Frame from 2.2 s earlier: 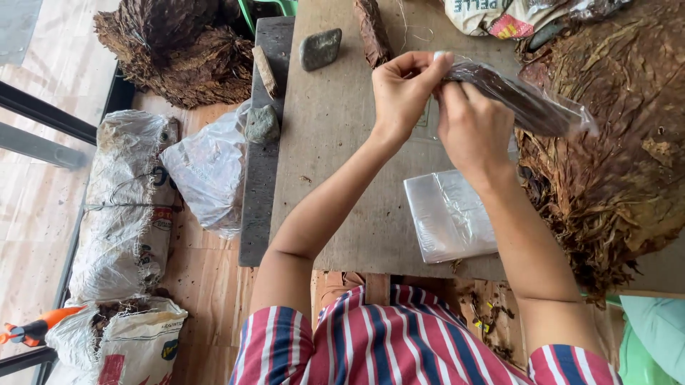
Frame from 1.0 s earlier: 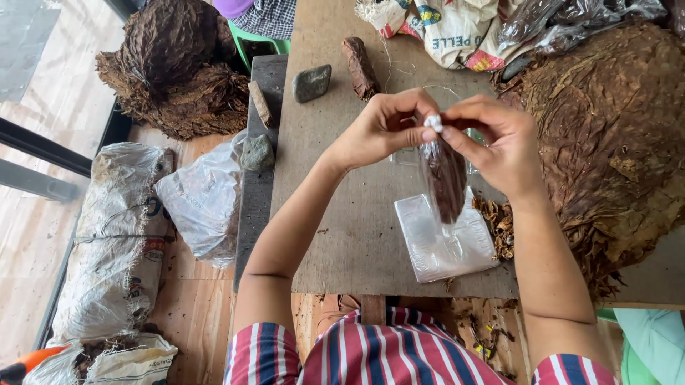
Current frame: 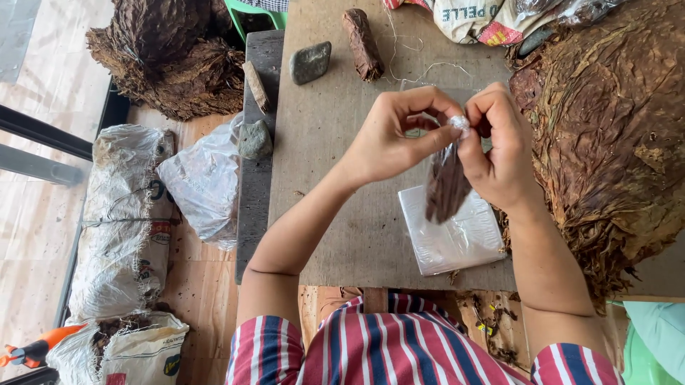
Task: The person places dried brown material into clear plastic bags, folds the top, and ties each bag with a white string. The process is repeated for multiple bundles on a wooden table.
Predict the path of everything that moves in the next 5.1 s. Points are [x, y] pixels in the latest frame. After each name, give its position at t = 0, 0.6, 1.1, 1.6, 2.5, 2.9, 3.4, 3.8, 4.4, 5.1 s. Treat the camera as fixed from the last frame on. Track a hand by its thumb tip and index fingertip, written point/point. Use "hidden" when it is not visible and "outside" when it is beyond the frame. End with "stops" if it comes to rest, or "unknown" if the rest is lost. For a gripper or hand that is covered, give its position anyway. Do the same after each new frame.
clear plastic bag filled with dried brown leaves: [447, 180] [423, 188] [429, 195] [432, 194] [428, 155] [469, 123] [479, 131] [397, 200] hidden hidden
left hand: [462, 134]/[465, 121] [451, 118]/[454, 119] [453, 145]/[451, 140] [456, 155]/[448, 141] [409, 143]/[392, 84] [413, 158]/[411, 153] [418, 181]/[422, 175] [396, 188]/[414, 160] [485, 92]/[486, 79] [400, 180]/[404, 176]
right hand: [464, 120]/[469, 125] [463, 130]/[463, 114] [460, 134]/[459, 136] [475, 122]/[485, 122] [424, 190]/[428, 156] [457, 159]/[463, 153] [443, 187]/[482, 127] [452, 231]/[482, 155] [456, 250]/[460, 224] [440, 234]/[444, 229]

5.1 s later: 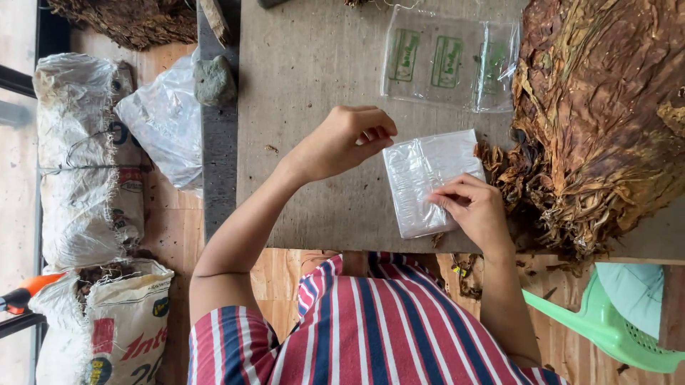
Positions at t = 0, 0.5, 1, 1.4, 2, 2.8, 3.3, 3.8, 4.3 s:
empty clear plastic bag: [433, 182] [451, 132] [452, 109] [450, 108] [418, 150] [430, 124] [416, 80] [427, 38] [443, 51]
left hand: [388, 141]/[392, 137] [455, 105]/[461, 103] [435, 70]/[432, 94] [452, 80]/[441, 85] unknown
right hand: [428, 198]/[433, 193] [481, 108]/[496, 98] [470, 98]/[487, 89] [398, 155]/[410, 128] [410, 146]/[420, 134] [456, 100]/[457, 103] [479, 88]/[512, 52] [423, 100]/[442, 85] [489, 73]/[486, 71]

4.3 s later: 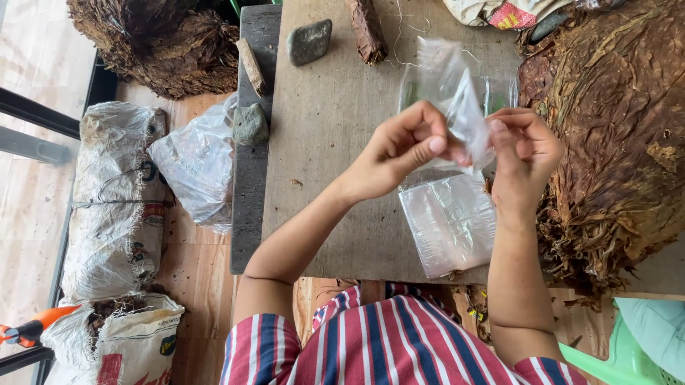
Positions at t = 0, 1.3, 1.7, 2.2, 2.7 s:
empty clear plastic bag: [452, 102] [446, 148] [474, 110] [466, 147] [443, 149]
left hand: [453, 147]/[454, 146] [420, 133]/[427, 124] [441, 170]/[437, 135] [446, 181]/[455, 174] [419, 146]/[426, 139]
right hand: [492, 119]/[490, 117] [448, 157]/[465, 143] [476, 137]/[494, 123] [478, 136]/[483, 140] [437, 157]/[459, 139]

